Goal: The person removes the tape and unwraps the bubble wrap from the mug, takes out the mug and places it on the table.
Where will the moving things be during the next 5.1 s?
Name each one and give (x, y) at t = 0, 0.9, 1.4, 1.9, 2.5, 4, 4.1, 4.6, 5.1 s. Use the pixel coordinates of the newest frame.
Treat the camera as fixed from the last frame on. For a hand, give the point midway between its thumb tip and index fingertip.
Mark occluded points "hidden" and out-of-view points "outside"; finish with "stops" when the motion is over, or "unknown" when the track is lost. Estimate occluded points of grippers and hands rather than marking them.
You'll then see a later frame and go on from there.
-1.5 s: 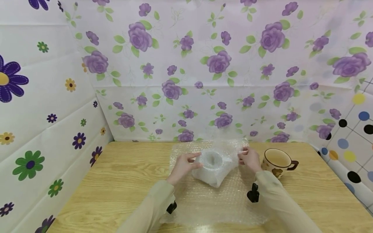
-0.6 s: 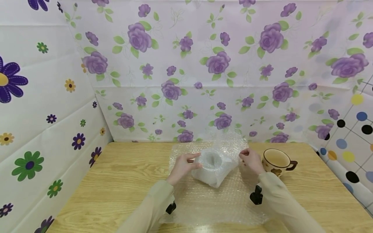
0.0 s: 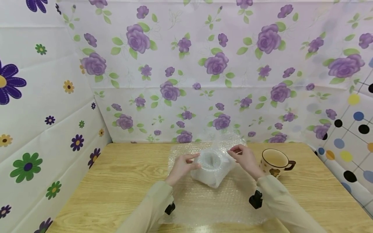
right hand: (226, 151) (220, 157) (220, 157) (222, 157) (227, 159) (219, 155) (220, 156) (230, 159) (241, 164)

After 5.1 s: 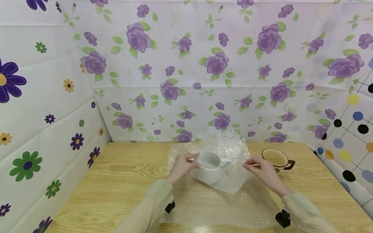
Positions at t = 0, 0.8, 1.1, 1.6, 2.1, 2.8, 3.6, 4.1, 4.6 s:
right hand: (240, 164) (248, 177) (249, 179) (249, 184) (247, 174) (230, 158) (216, 154) (214, 156) (213, 157)

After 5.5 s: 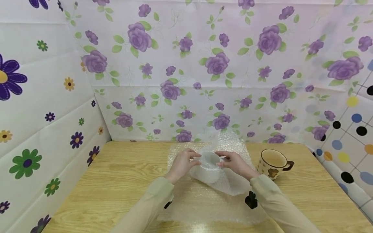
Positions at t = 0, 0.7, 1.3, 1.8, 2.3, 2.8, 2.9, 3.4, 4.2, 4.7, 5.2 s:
left hand: (198, 158) (191, 150) (180, 148) (172, 153) (171, 155) (172, 155) (173, 154) (183, 151) (193, 149) (199, 150) (200, 151)

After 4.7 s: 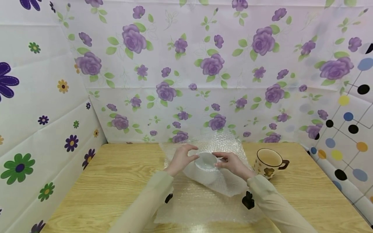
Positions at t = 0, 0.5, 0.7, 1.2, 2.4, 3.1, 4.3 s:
left hand: (196, 151) (196, 151) (196, 152) (195, 152) (185, 161) (183, 170) (180, 182)

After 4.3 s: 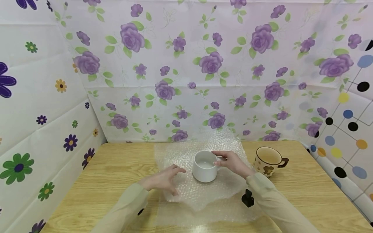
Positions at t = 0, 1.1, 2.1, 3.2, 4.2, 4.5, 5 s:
white ceramic mug: (205, 166) (205, 166) (205, 166) (207, 167) (229, 166) (237, 168) (256, 173)
right hand: (210, 157) (211, 155) (216, 158) (219, 161) (245, 160) (253, 162) (272, 165)

